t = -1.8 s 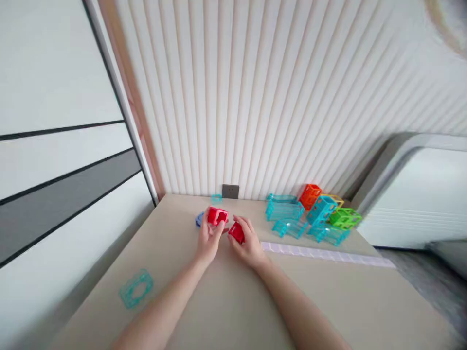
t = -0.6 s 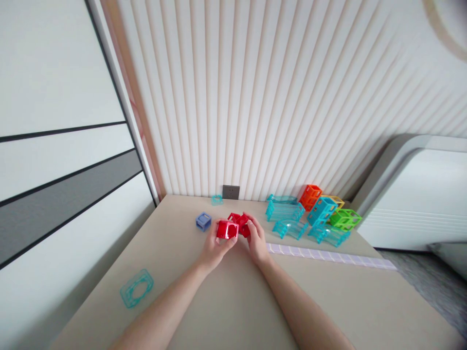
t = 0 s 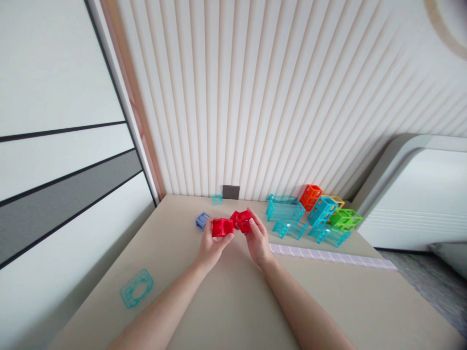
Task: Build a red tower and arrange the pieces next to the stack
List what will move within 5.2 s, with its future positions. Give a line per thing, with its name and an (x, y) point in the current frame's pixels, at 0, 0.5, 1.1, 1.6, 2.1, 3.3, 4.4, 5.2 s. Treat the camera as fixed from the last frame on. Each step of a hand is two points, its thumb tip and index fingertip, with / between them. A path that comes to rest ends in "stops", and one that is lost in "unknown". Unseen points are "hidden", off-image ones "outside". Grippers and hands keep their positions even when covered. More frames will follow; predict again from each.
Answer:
red block: (222, 227) (220, 229) (223, 233) (219, 231) (225, 231) (231, 247) (237, 247) (236, 241)
red block: (245, 222) (235, 224) (233, 223) (220, 218) (221, 219) (237, 235) (239, 235) (236, 229)
red block: (235, 219) (235, 219) (235, 219) (235, 219) (238, 220) (245, 221) (244, 220) (240, 215)
left hand: (232, 233)/(221, 222) (231, 232)/(221, 222) (233, 236)/(229, 224) (226, 225)/(218, 219) (223, 222)/(225, 216) (238, 236)/(239, 225) (239, 239)/(238, 227) (240, 235)/(236, 226)
right hand: (251, 218)/(246, 208) (239, 229)/(237, 217) (236, 231)/(240, 210) (240, 224)/(236, 213) (237, 226)/(234, 222) (250, 222)/(252, 210) (242, 229)/(243, 212) (240, 234)/(242, 214)

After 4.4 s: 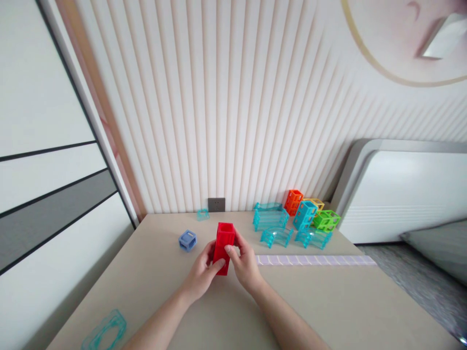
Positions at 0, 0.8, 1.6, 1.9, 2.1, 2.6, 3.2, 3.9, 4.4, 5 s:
red block: (226, 234) (219, 231) (217, 232) (223, 235) (224, 235) (227, 238) stops
lilac striped strip: (315, 260) (315, 260) (315, 260) (315, 260) (315, 260) (317, 264) (333, 268) stops
left hand: (224, 256)/(223, 242) (224, 251)/(220, 241) (224, 254)/(222, 247) (228, 258)/(227, 250) (228, 259)/(227, 249) (229, 261)/(228, 251) (230, 264)/(229, 253) stops
right hand: (226, 244)/(227, 226) (223, 250)/(225, 228) (256, 246)/(252, 232) (312, 233)/(309, 223) (299, 248)/(294, 243) (291, 268)/(284, 261) (318, 242)/(313, 224) (317, 246)/(306, 229) (316, 245)/(305, 229) (317, 253)/(306, 232)

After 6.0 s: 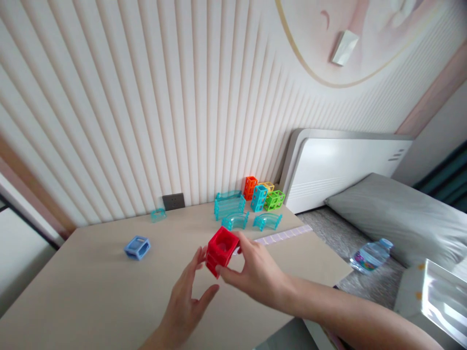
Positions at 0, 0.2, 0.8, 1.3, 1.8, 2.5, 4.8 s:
red block: (216, 264) (255, 206) (251, 258) (255, 264) (278, 195) (273, 203) (268, 217)
red block: (220, 256) (264, 198) (255, 242) (258, 248) (284, 187) (277, 196) (271, 210)
red block: (224, 244) (275, 190) (259, 222) (263, 229) (291, 179) (281, 188) (274, 203)
left hand: (212, 281)/(202, 252) (206, 276)/(208, 255) (251, 235)/(248, 213) (257, 242)/(257, 218) (259, 246)/(261, 234) (271, 226)/(265, 209) unknown
right hand: (220, 266)/(221, 246) (262, 203)/(269, 193) (263, 238)/(250, 221) (262, 243)/(255, 231) (283, 187)/(288, 180) (274, 194)/(278, 190) (270, 210)/(277, 209)

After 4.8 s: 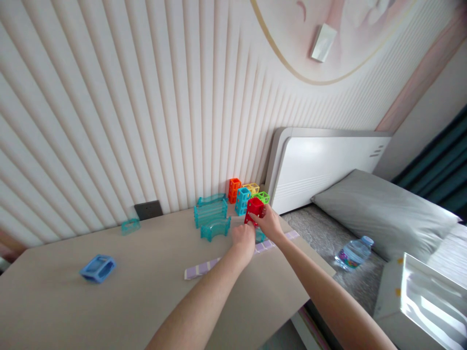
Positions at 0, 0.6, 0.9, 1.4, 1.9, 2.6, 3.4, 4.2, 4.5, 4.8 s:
clear teal curved track: (261, 235) (261, 235) (261, 235) (261, 235) (261, 235) (257, 238) (217, 250) stops
lilac striped strip: (257, 248) (257, 248) (257, 248) (253, 254) (261, 270) stops
right hand: (251, 214)/(259, 213) (253, 214)/(259, 204) (267, 230)/(268, 217) (274, 253)/(271, 245) (280, 255)/(276, 239) (262, 243)/(260, 229) (228, 254)/(229, 234) (227, 255)/(225, 238) (229, 255)/(226, 238) (230, 254)/(228, 235)

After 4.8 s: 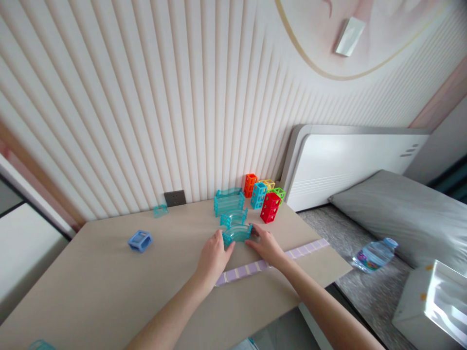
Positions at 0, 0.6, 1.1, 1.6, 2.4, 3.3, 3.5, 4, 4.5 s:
blue block: (140, 241) (140, 241) (140, 241) (140, 241) (140, 241) (177, 248) (184, 248) (273, 227) (276, 228)
left hand: (229, 241)/(223, 233) (227, 245)/(217, 229) (218, 271)/(224, 269) (219, 268)/(225, 264) (204, 266)/(204, 258) (171, 255)/(170, 236) (178, 258)/(173, 239) (208, 279)/(220, 264) (216, 273)/(226, 274)
right hand: (247, 241)/(246, 225) (258, 244)/(258, 226) (265, 250)/(266, 237) (265, 213)/(269, 214) (257, 226)/(259, 214) (174, 261)/(176, 237) (181, 259)/(185, 233) (267, 232)/(276, 221) (272, 232)/(282, 221)

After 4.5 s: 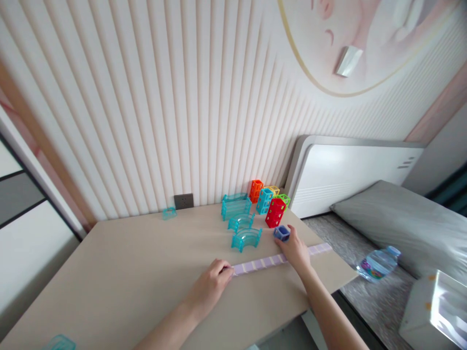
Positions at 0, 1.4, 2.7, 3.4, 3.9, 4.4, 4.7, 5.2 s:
clear teal plate with hole: (61, 343) hidden (180, 245) (183, 236) (179, 245) (177, 247) (176, 239) (204, 207)
clear teal plate: (169, 212) (169, 212) (169, 212) (173, 242) (173, 248) (175, 249) (175, 242) (205, 210)
right hand: (278, 236)/(287, 226) (219, 303)/(205, 308) (174, 246)/(180, 237) (181, 239)/(187, 232) (176, 248)/(181, 237) (178, 251)/(180, 234) (174, 256)/(168, 240) (173, 262)/(163, 247)

